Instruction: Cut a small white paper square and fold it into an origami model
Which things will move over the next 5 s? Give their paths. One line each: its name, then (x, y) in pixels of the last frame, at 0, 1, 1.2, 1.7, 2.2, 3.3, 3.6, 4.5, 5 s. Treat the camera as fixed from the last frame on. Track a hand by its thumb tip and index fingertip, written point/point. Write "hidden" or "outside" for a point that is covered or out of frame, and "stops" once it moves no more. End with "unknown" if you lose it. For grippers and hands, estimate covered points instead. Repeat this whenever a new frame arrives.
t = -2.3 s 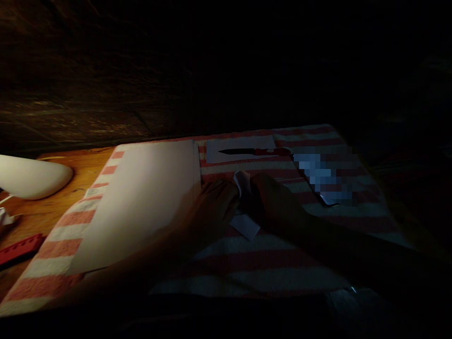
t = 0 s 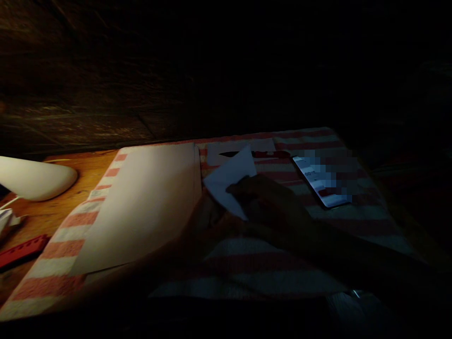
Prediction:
small white origami paper: (230, 181) (239, 199) (241, 205) (241, 218) (243, 227) (242, 229) (242, 231) (241, 232) (232, 189)
left hand: (240, 214)/(236, 187) (231, 197)/(226, 191) (233, 200)/(227, 191) (236, 208)/(229, 212) (228, 220)/(231, 220) (232, 216)/(230, 216) (231, 221)/(231, 220) (229, 215)/(223, 220) (217, 182)/(215, 184)
right hand: (243, 222)/(238, 195) (250, 195)/(258, 188) (246, 198)/(255, 194) (248, 211)/(253, 209) (254, 224)/(252, 224) (248, 227)/(253, 222) (252, 229)/(249, 226) (252, 231)/(253, 223) (247, 203)/(245, 199)

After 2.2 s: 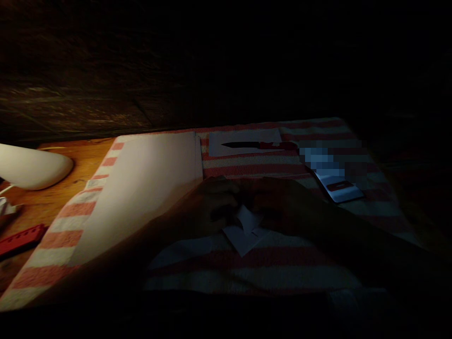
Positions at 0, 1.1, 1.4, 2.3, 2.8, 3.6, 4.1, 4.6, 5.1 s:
small white origami paper: (246, 220) (245, 223) (245, 224) (245, 225) (236, 181) (238, 162) (244, 161) (243, 176) (239, 175)
left hand: (230, 213)/(234, 213) (235, 209)/(233, 209) (234, 214)/(233, 213) (232, 208)/(226, 213) (220, 173)/(217, 176) (236, 197)/(232, 162) (230, 187)/(230, 167) (235, 191)/(228, 167) (236, 195)/(239, 188)
right hand: (258, 218)/(256, 217) (251, 220)/(256, 216) (256, 223)/(252, 220) (256, 225)/(257, 217) (252, 196)/(249, 192) (262, 180)/(260, 160) (256, 189)/(252, 177) (257, 184)/(259, 176) (258, 189)/(264, 162)

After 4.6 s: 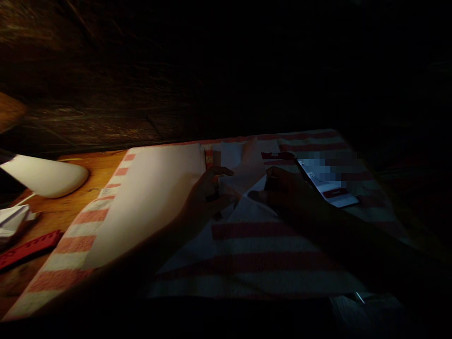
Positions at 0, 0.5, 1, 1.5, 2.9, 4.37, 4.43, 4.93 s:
small white origami paper: (244, 184) (240, 183) (239, 186) (243, 185) (234, 171) (248, 185) (249, 185) (246, 187)
left hand: (236, 197)/(230, 176) (238, 201)/(241, 195) (236, 194)/(235, 188) (232, 186)/(240, 201) (236, 197)/(234, 185) (247, 217)/(239, 197) (242, 209)/(236, 196) (233, 201)/(237, 203)
right hand: (257, 191)/(259, 183) (258, 196)/(263, 171) (264, 202)/(248, 193) (265, 175)/(273, 190) (262, 199)/(256, 172) (262, 191)/(265, 189) (262, 194)/(263, 190) (249, 214)/(249, 195)

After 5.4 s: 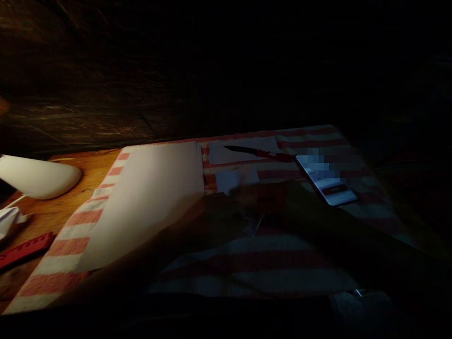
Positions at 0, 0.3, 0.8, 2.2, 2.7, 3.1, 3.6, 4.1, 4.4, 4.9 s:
small white origami paper: (241, 193) (241, 197) (240, 197) (254, 166) (246, 170) (266, 213) (256, 201) (257, 205) (264, 211) (257, 210)
left hand: (245, 227)/(246, 224) (245, 222)/(240, 223) (232, 209)/(220, 178) (223, 184)/(220, 173) (233, 196)/(220, 172) (233, 208)/(235, 205) (239, 214)/(252, 208) (225, 210)/(235, 200) (244, 223)/(251, 219) (256, 230)/(254, 218)
right hand: (257, 215)/(250, 218) (256, 203)/(262, 203) (258, 195)/(257, 173) (269, 168)/(275, 165) (258, 182)/(259, 169) (260, 181)/(267, 178) (258, 187)/(258, 176) (265, 183)/(263, 168) (259, 185)/(261, 165) (255, 190)/(258, 163)

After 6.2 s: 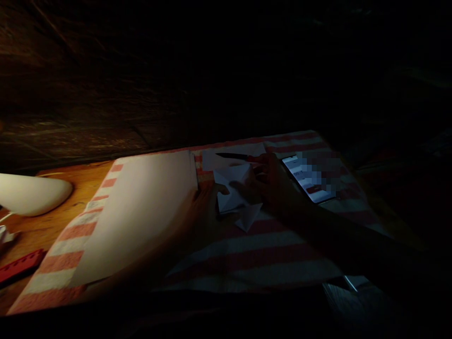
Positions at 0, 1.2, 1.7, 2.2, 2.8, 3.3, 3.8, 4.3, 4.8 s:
left hand: (235, 214)/(226, 194) (240, 213)/(237, 189) (239, 214)/(238, 191) (237, 215)/(237, 196) (235, 217)/(236, 202) (226, 195)/(204, 177) (234, 188)/(230, 193) (233, 188)/(230, 190) (234, 187)/(229, 187)
right hand: (246, 180)/(256, 163) (241, 212)/(236, 187) (242, 211)/(237, 189) (241, 209)/(242, 188) (244, 204)/(241, 185) (244, 194)/(255, 176) (240, 187)/(240, 184) (239, 190)/(242, 191) (240, 187)/(247, 189)

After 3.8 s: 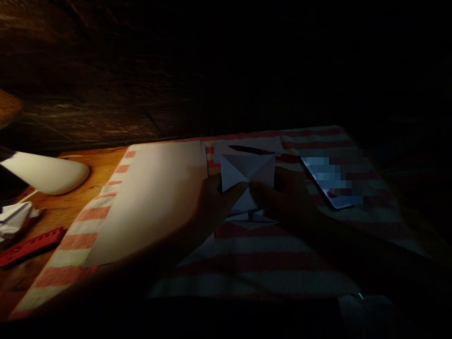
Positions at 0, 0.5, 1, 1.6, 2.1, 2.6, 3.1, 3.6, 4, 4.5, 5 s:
small white origami paper: (248, 186) (247, 193) (249, 192) (248, 199) (246, 200) (254, 192) (260, 193) (252, 195) (250, 200) stops
left hand: (247, 184)/(241, 188) (246, 184)/(242, 185) (246, 183)/(241, 182) (248, 186)/(239, 188) (245, 184)/(240, 180) (246, 189)/(242, 179) (250, 193)/(245, 190) (244, 195)/(242, 187) (242, 192)/(244, 185) (247, 205)/(248, 192) (234, 201)/(244, 196)
right hand: (253, 184)/(253, 180) (252, 187)/(254, 187) (252, 183)/(260, 185) (250, 188)/(262, 193) (250, 189)/(260, 191) (256, 184)/(267, 186) (255, 184)/(270, 187) (259, 184)/(268, 194) (256, 194)/(259, 187) (256, 194)/(255, 193) (247, 193)/(251, 195)

